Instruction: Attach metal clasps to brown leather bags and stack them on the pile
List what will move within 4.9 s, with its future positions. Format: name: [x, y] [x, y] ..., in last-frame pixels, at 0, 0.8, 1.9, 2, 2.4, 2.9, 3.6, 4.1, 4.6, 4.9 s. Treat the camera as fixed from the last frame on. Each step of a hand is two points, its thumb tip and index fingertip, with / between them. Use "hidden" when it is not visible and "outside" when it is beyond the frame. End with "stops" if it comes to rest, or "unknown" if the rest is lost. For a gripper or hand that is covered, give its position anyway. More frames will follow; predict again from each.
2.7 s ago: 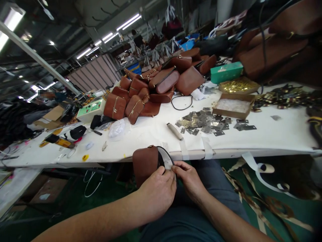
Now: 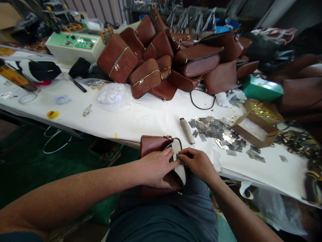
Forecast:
brown leather bag: [160, 165] [161, 165] [158, 162] [158, 163] [160, 162] [158, 164] [175, 195] [188, 186] [188, 176] [190, 179]
tape-wrapped hand tool: [187, 130] [187, 130] [188, 150] [189, 152] [199, 157] [189, 158] [206, 167] [188, 149] [182, 148] [180, 144]
small metal backing plate: [179, 157] [179, 160] [178, 161] [177, 162] [177, 160] [176, 163] [182, 163] [174, 162] [171, 161] [172, 160]
left hand: [172, 186]/[179, 162] [171, 183]/[180, 161] [175, 183]/[178, 162] [173, 182]/[177, 161] [169, 178]/[173, 160] [170, 179]/[173, 160] [185, 174]/[170, 170] [171, 166]/[174, 170] [172, 176]/[170, 167] [179, 178]/[173, 166]
right hand: [180, 155]/[177, 156] [184, 129]/[190, 121] unknown

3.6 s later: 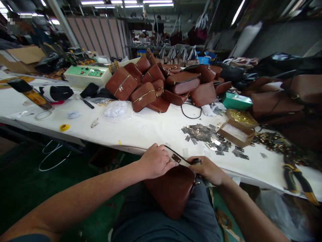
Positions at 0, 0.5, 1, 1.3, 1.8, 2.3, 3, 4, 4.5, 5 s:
brown leather bag: [172, 185] [183, 178] [183, 172] [185, 174] [184, 178] [184, 178] [185, 179] [182, 178] [200, 182] [200, 177]
tape-wrapped hand tool: [196, 162] [182, 150] [176, 150] [175, 147] [186, 148] [183, 151] [183, 154] [197, 144] stops
small metal backing plate: [176, 158] [170, 160] [168, 161] [169, 160] [171, 158] [170, 159] [170, 158] [179, 160] [189, 162] [199, 163]
left hand: [179, 164]/[167, 166] [167, 162]/[171, 167] [170, 174]/[167, 167] [176, 175]/[170, 166] [179, 170]/[169, 165] [180, 170]/[169, 164] [180, 170]/[167, 162] [181, 174]/[174, 162] [184, 165]/[184, 163] [191, 160]/[195, 161]
right hand: [185, 167]/[186, 168] [183, 158]/[181, 159] [179, 156]/[177, 158] [176, 153]/[175, 152] [184, 137]/[183, 146] [183, 137]/[185, 147] [175, 146]/[178, 154] [197, 172]/[193, 154] [221, 182]/[213, 179] [212, 179]/[207, 179]

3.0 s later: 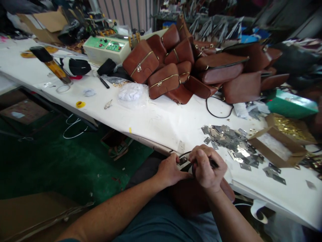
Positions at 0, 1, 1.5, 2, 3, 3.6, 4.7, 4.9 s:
brown leather bag: [196, 188] [195, 189] [218, 202] [219, 193] [200, 192] [199, 193] [189, 189] [190, 190]
tape-wrapped hand tool: [202, 161] [221, 151] stops
small metal backing plate: [183, 160] [195, 166] [207, 171] [220, 177] [209, 171] [211, 171] hidden hidden
white tape strip: [258, 210] [258, 210] [258, 210] [258, 210] [251, 210] [255, 209] [244, 215] [246, 212]
left hand: [193, 176]/[179, 163] [194, 183]/[188, 167] [202, 175]/[201, 172] [210, 171]/[215, 173] [202, 174]/[204, 170] [202, 182]/[204, 169] [203, 177]/[202, 170] [206, 176]/[203, 172]
right hand: [198, 153]/[198, 163] [217, 190]/[215, 164] [253, 215]/[238, 204] [235, 201]/[227, 197] [275, 214]/[264, 210] [278, 219]/[262, 217] [208, 177]/[206, 182] [211, 179]/[207, 182]

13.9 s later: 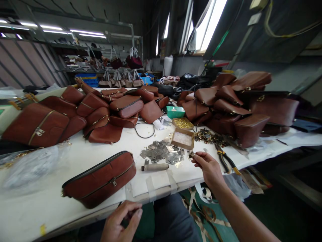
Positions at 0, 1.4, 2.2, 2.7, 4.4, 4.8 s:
gold metal clasp: [192, 155] [124, 203] [129, 200] [130, 205] [122, 223] [128, 208]
right hand: [194, 154]/[194, 153] [125, 217]/[127, 196] [137, 194]/[134, 197] [136, 204]/[133, 203] [123, 230]/[121, 221] [126, 216]/[129, 198]

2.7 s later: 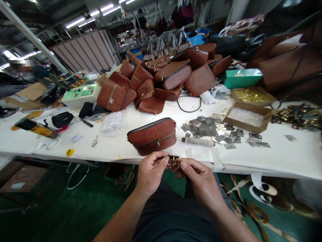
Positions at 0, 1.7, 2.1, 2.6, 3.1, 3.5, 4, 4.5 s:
gold metal clasp: [174, 162] [169, 169] [173, 162] [173, 166] [169, 149] [158, 138] [156, 135] [154, 135]
left hand: [169, 158]/[169, 155] [166, 176]/[164, 158] [167, 166]/[169, 159] [168, 165]/[168, 165] [153, 151]/[153, 141] [143, 136]/[146, 125] [145, 136]/[147, 128] [146, 138]/[156, 132]
right hand: [180, 163]/[176, 162] [169, 174]/[168, 167] [171, 167]/[174, 156] [171, 170]/[174, 164] [168, 152]/[170, 142] [158, 140]/[158, 130] [156, 136]/[158, 131] [156, 136]/[156, 131]

